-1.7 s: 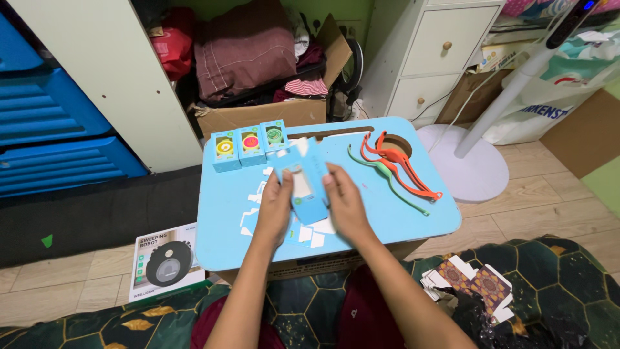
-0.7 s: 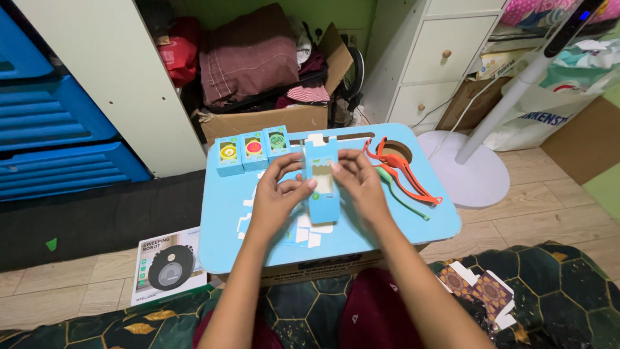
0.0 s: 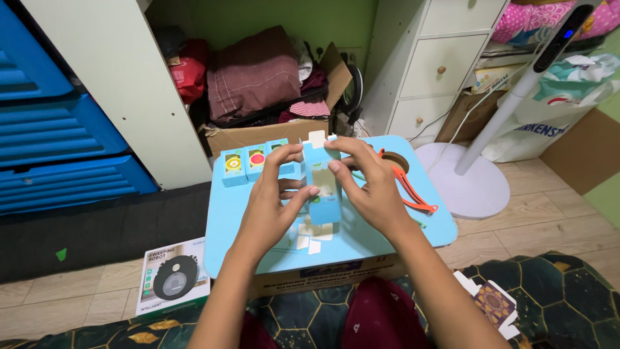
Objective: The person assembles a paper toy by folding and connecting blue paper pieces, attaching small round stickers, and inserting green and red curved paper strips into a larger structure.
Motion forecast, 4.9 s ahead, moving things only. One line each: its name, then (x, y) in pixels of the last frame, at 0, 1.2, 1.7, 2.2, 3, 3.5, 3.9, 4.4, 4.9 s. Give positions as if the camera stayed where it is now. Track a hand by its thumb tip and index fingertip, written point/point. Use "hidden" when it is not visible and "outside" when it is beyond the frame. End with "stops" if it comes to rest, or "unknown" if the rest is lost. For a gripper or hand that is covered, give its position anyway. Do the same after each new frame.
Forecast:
light blue paper box with window: (323, 181) (324, 197) (324, 200) (322, 200) (317, 202) (316, 206) (297, 199) (299, 178) (302, 170)
left hand: (315, 190)/(296, 146) (319, 207)/(316, 155) (320, 206)/(318, 168) (319, 209)/(313, 163) (311, 204)/(314, 171) (309, 194)/(307, 176) (293, 175)/(292, 164) (315, 191)/(286, 153) (321, 186)/(290, 149)
right hand: (332, 166)/(332, 145) (332, 182)/(330, 167) (329, 185)/(326, 176) (329, 188)/(325, 178) (323, 187)/(328, 172) (322, 187)/(325, 178) (304, 189)/(314, 177) (297, 183)/(309, 165) (302, 189)/(300, 158)

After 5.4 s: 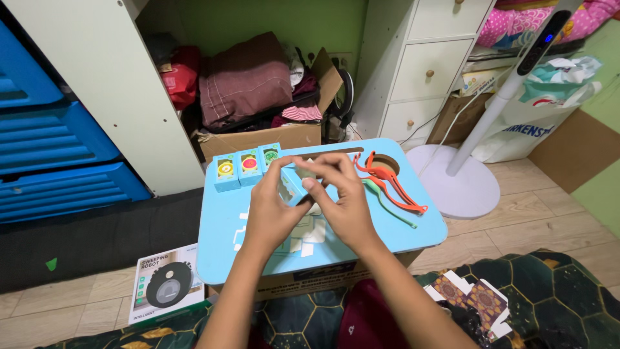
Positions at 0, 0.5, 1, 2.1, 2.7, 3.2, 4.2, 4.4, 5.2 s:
light blue paper box with window: (294, 184) (296, 190) (297, 188) (306, 192) (305, 193) (302, 190) (301, 195) (298, 189) (293, 185)
left hand: (316, 198)/(297, 161) (312, 203)/(301, 166) (313, 201)/(302, 165) (316, 207)/(310, 165) (316, 207)/(310, 168) (315, 200)/(306, 161) (321, 210)/(313, 169) (314, 203)/(305, 165) (310, 195)/(293, 161)
right hand: (305, 184)/(300, 161) (307, 183)/(304, 169) (310, 194)/(297, 173) (310, 178)/(323, 177) (309, 179)/(319, 185) (310, 193)/(313, 172) (311, 194)/(309, 182) (308, 196)/(302, 178) (297, 205)/(309, 161)

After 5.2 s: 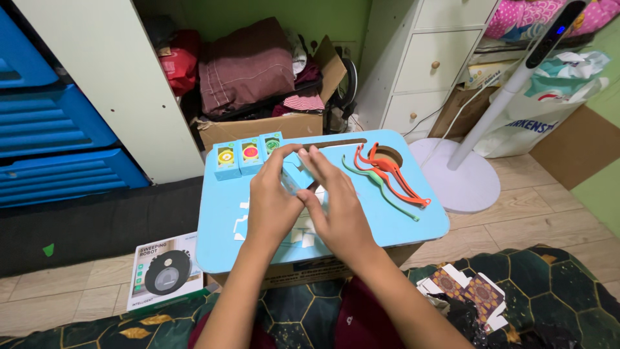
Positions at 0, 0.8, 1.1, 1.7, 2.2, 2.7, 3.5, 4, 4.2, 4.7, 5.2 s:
light blue paper box with window: (296, 174) (302, 178) (299, 175) (300, 187) (307, 193) (307, 191) (298, 177) (304, 178) (292, 182) (285, 183) (298, 188)
left hand: (313, 184)/(297, 148) (315, 191)/(305, 151) (311, 187)/(301, 147) (314, 199)/(307, 158) (328, 207)/(318, 169) (324, 208)/(316, 162) (309, 191)/(296, 146) (319, 189)/(301, 140) (321, 189)/(279, 131) (322, 195)/(269, 127) (306, 201)/(281, 124)
right hand: (301, 193)/(314, 149) (311, 180)/(311, 160) (306, 190)/(301, 163) (304, 192)/(303, 174) (312, 194)/(315, 182) (312, 191)/(319, 178) (310, 186)/(314, 169) (302, 198)/(313, 168) (292, 207)/(298, 174) (282, 224)/(288, 180) (307, 191)/(310, 167)

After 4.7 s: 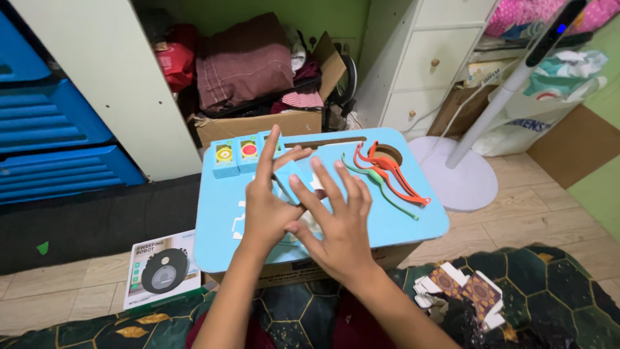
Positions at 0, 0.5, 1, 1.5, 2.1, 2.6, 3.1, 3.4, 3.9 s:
light blue paper box with window: (289, 181) (297, 187) (301, 141) (292, 166) (299, 170) (299, 178) (297, 182) (337, 170) (338, 167)
left hand: (325, 194)/(273, 125) (309, 200)/(286, 122) (287, 175)/(258, 150) (288, 192)/(279, 170) (293, 198)/(280, 171) (289, 193)/(278, 168) (286, 194)/(272, 174) (289, 193)/(274, 174) (264, 192)/(253, 178)
right hand: (285, 223)/(291, 179) (311, 190)/(313, 166) (322, 162)/(327, 163) (307, 186)/(309, 168) (312, 164)/(311, 153) (312, 175)/(312, 163) (308, 197)/(313, 176) (349, 177)/(357, 166) (287, 206)/(289, 172)

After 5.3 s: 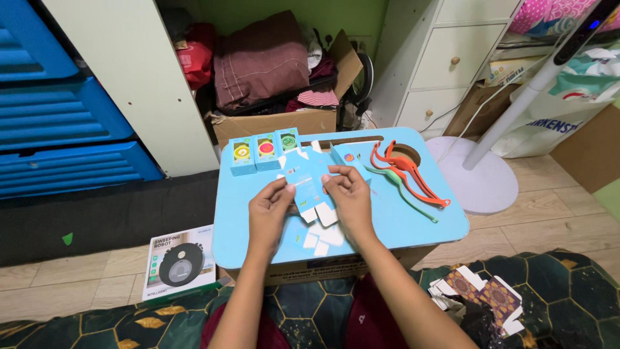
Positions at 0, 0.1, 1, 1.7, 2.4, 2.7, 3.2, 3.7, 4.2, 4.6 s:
light blue paper box with window: (308, 184) (309, 181) (302, 185) (317, 171) (306, 170) (287, 181) (274, 177) (271, 177) (274, 173) (292, 179)
left hand: (292, 188)/(294, 179) (299, 193)/(300, 179) (319, 204)/(284, 162) (316, 199)/(273, 161) (280, 184)/(258, 170) (233, 175)/(264, 151) (215, 161)/(263, 145) (221, 151)/(256, 146) (251, 153)/(265, 146) (297, 162)/(284, 155)
right hand: (325, 179)/(328, 172) (317, 179)/(326, 168) (318, 185)/(315, 176) (326, 189)/(333, 177) (333, 186)/(337, 180) (322, 202)/(322, 193) (303, 209)/(300, 198) (297, 213)/(292, 197) (291, 222)/(291, 191) (294, 221)/(299, 189)

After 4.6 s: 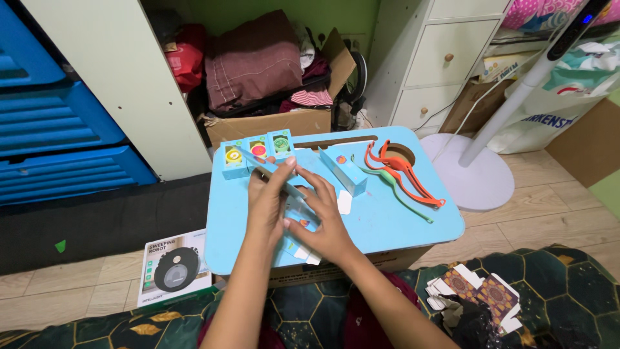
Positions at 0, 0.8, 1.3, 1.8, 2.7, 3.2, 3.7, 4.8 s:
light blue paper box with window: (279, 184) (280, 175) (281, 181) (288, 181) (259, 199) (268, 192) (266, 192) (290, 192)
left hand: (289, 164)/(277, 157) (262, 158)/(282, 143) (269, 167)/(270, 152) (224, 173)/(279, 160) (224, 169)/(265, 159) (227, 170)/(271, 167) (234, 164)/(272, 154) (291, 180)/(289, 171)
right hand: (287, 225)/(291, 192) (297, 217)/(296, 182) (300, 213)/(302, 183) (328, 185)/(325, 181) (292, 220)/(293, 211) (293, 211)/(285, 193) (296, 220)/(292, 200) (306, 194)/(307, 186)

